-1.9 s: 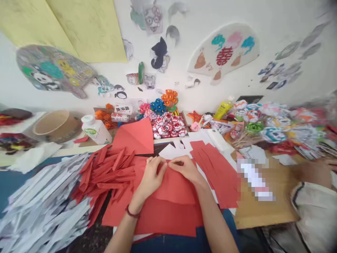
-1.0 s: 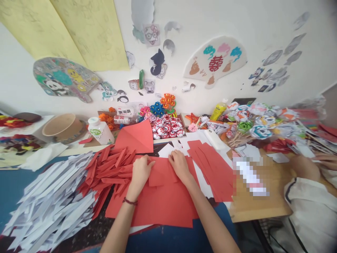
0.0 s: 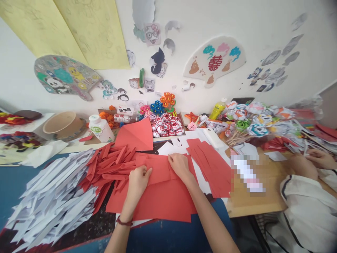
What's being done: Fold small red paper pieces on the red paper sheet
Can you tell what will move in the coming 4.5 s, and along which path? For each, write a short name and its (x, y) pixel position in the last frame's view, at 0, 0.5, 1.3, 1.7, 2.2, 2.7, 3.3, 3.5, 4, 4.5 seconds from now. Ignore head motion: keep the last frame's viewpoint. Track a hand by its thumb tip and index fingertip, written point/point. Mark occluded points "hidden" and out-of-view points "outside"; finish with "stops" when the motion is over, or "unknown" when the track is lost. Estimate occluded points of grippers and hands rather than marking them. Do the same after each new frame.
small red paper piece: (158, 171) (158, 172) (163, 166) (165, 152) (161, 153) (160, 158) (160, 162) (160, 163) (159, 168) (160, 171)
left hand: (150, 168)/(144, 177) (153, 175)/(147, 184) (151, 172)/(155, 164) (163, 166)/(163, 150) (159, 151)/(159, 152) (158, 152)/(161, 153) (159, 156)/(159, 157) (159, 157)/(158, 159) (155, 156)/(154, 157) (154, 155)/(154, 159)
right hand: (170, 156)/(172, 162) (171, 159)/(171, 162) (166, 166)/(172, 176) (168, 155)/(174, 164) (163, 150)/(165, 157) (164, 152)/(166, 158) (165, 154)/(169, 164) (165, 156)/(169, 165) (164, 161)/(170, 169) (163, 162)/(170, 170)

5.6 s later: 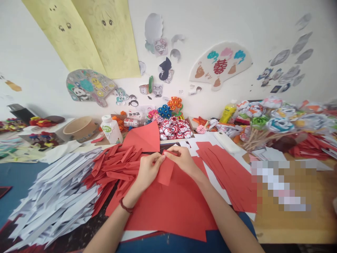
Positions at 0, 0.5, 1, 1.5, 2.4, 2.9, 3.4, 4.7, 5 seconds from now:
small red paper piece: (166, 170) (174, 155) (167, 161) (161, 168) (165, 153) (163, 167) (162, 168) (166, 167) (164, 175)
left hand: (164, 156)/(161, 165) (166, 154)/(164, 163) (161, 155)/(164, 157) (161, 154)/(162, 160) (149, 158)/(152, 162) (158, 159)/(158, 164) (157, 160)/(157, 166) (163, 160)/(165, 160) (164, 161)/(165, 159)
right hand: (166, 152)/(165, 155) (180, 139)/(176, 141) (171, 146)/(173, 152) (165, 151)/(165, 153) (179, 142)/(180, 144) (166, 157)/(166, 159) (173, 163)/(171, 167) (169, 158)/(174, 163) (168, 160)/(169, 166)

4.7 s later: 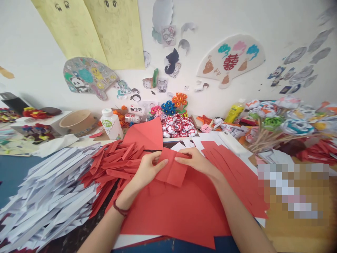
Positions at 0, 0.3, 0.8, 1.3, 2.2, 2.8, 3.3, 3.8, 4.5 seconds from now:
small red paper piece: (172, 168) (169, 177) (174, 185) (176, 181) (169, 171) (163, 160) (165, 154) (158, 150) (158, 161)
left hand: (169, 160)/(170, 160) (170, 161)/(170, 159) (171, 163)/(172, 167) (171, 161)/(172, 165) (165, 156)/(161, 166) (158, 149)/(159, 156) (163, 155)/(158, 163) (157, 150)/(149, 160) (150, 152)/(148, 148)
right hand: (176, 158)/(181, 164) (174, 160)/(175, 167) (174, 164)/(174, 170) (173, 161)/(174, 167) (177, 158)/(176, 159) (176, 158)/(173, 153) (175, 158)/(173, 158) (180, 150)/(180, 157) (185, 161)/(187, 155)

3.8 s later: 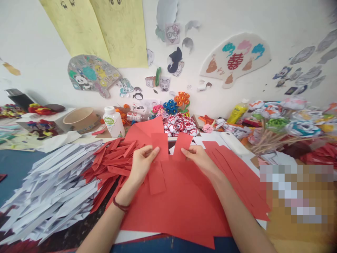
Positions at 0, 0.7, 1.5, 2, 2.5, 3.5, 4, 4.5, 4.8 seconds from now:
small red paper piece: (160, 147) (159, 158) (159, 158) hidden hidden hidden hidden hidden hidden
small red paper piece: hidden (192, 172) (191, 161) (173, 157) (176, 151) (170, 160) (170, 160) (170, 169) (171, 167)
left hand: (159, 148)/(150, 158) (152, 150)/(149, 146) (174, 165)/(174, 166) (162, 152)/(163, 152) (173, 159)/(175, 151) (167, 153)/(166, 152) (167, 153)/(165, 152) (166, 151)/(165, 158) (166, 152)/(161, 161)
right hand: (182, 149)/(181, 155) (186, 160)/(188, 155) (191, 150)/(189, 151) (177, 153)/(174, 154) (177, 150)/(176, 158) (177, 152)/(176, 158) (177, 152)/(177, 159) (174, 159)/(176, 165) (176, 157)/(177, 163)

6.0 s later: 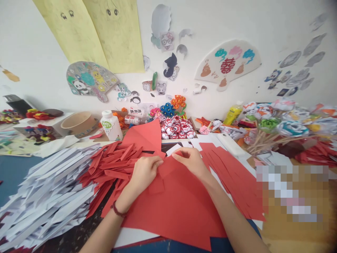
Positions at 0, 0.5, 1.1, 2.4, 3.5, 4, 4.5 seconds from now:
small red paper piece: (168, 166) (166, 176) (170, 165) (165, 154) (167, 163) (167, 177) (170, 179)
left hand: (160, 160)/(160, 166) (165, 165)/(162, 172) (163, 156)/(165, 156) (156, 152)/(157, 151) (166, 158)/(169, 161) stops
right hand: (174, 154)/(173, 155) (170, 161)/(167, 164) (178, 151)/(177, 155) (179, 152)/(172, 158) (177, 153)/(176, 156) (172, 161)/(171, 162) (170, 161)/(170, 164)

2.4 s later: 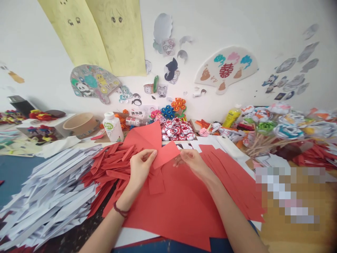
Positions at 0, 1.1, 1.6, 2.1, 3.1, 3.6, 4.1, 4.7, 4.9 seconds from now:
small red paper piece: (165, 155) (168, 164) (168, 177) (170, 179) (171, 169) (173, 169) (170, 156) (166, 154) (166, 160)
left hand: (158, 152)/(158, 152) (167, 159)/(170, 162) (168, 160)/(167, 163) (169, 161)/(170, 163) (162, 156)/(162, 155) (162, 155)/(161, 154) (162, 156)/(161, 158) (159, 155)/(156, 158) (166, 159)/(159, 166)
right hand: (179, 153)/(172, 159) (177, 154)/(177, 157) (172, 162)/(172, 163) (171, 162)/(171, 165) (176, 157)/(175, 156) (177, 155)/(176, 154) (178, 155)/(174, 151) (176, 153)/(174, 158) (170, 160)/(169, 169)

